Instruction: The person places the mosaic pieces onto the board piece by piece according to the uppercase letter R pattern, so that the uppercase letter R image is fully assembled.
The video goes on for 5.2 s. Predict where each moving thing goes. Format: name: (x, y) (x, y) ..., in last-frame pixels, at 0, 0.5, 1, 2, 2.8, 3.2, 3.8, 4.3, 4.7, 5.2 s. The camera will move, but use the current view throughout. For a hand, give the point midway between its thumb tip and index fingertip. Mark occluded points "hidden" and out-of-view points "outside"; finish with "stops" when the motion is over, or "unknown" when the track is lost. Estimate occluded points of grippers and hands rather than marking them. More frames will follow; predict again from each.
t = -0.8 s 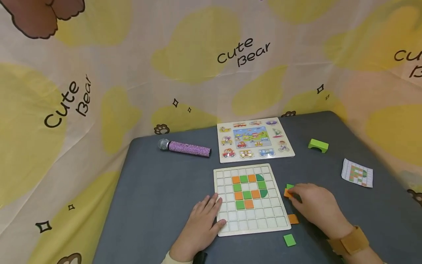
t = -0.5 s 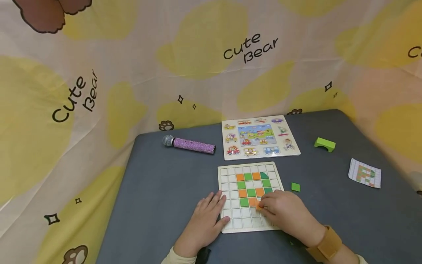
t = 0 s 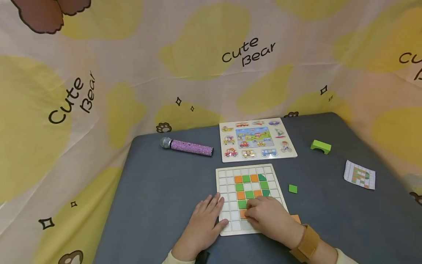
green square mosaic tile: (293, 188) (293, 189) (258, 215) (246, 224) stops
green square mosaic tile: (292, 240) (292, 240) (292, 240) (292, 240) (277, 226) (262, 213) stops
orange square mosaic tile: (296, 219) (296, 219) hidden hidden hidden hidden (299, 224) (273, 221) stops
right hand: (245, 218) (290, 192) (260, 219) (280, 216) (274, 231) (263, 216) (297, 227) (272, 226) (274, 228) (263, 218)

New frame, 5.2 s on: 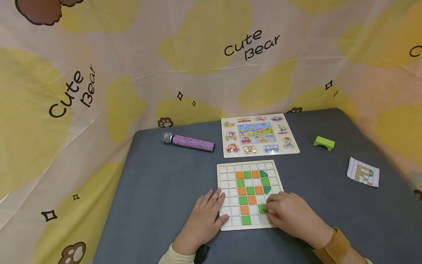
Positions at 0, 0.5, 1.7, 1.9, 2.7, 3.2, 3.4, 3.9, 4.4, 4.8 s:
right hand: (263, 214) (256, 201) (270, 192) (269, 192) (267, 193) (266, 193) (266, 194) (266, 195) (270, 197) (264, 194)

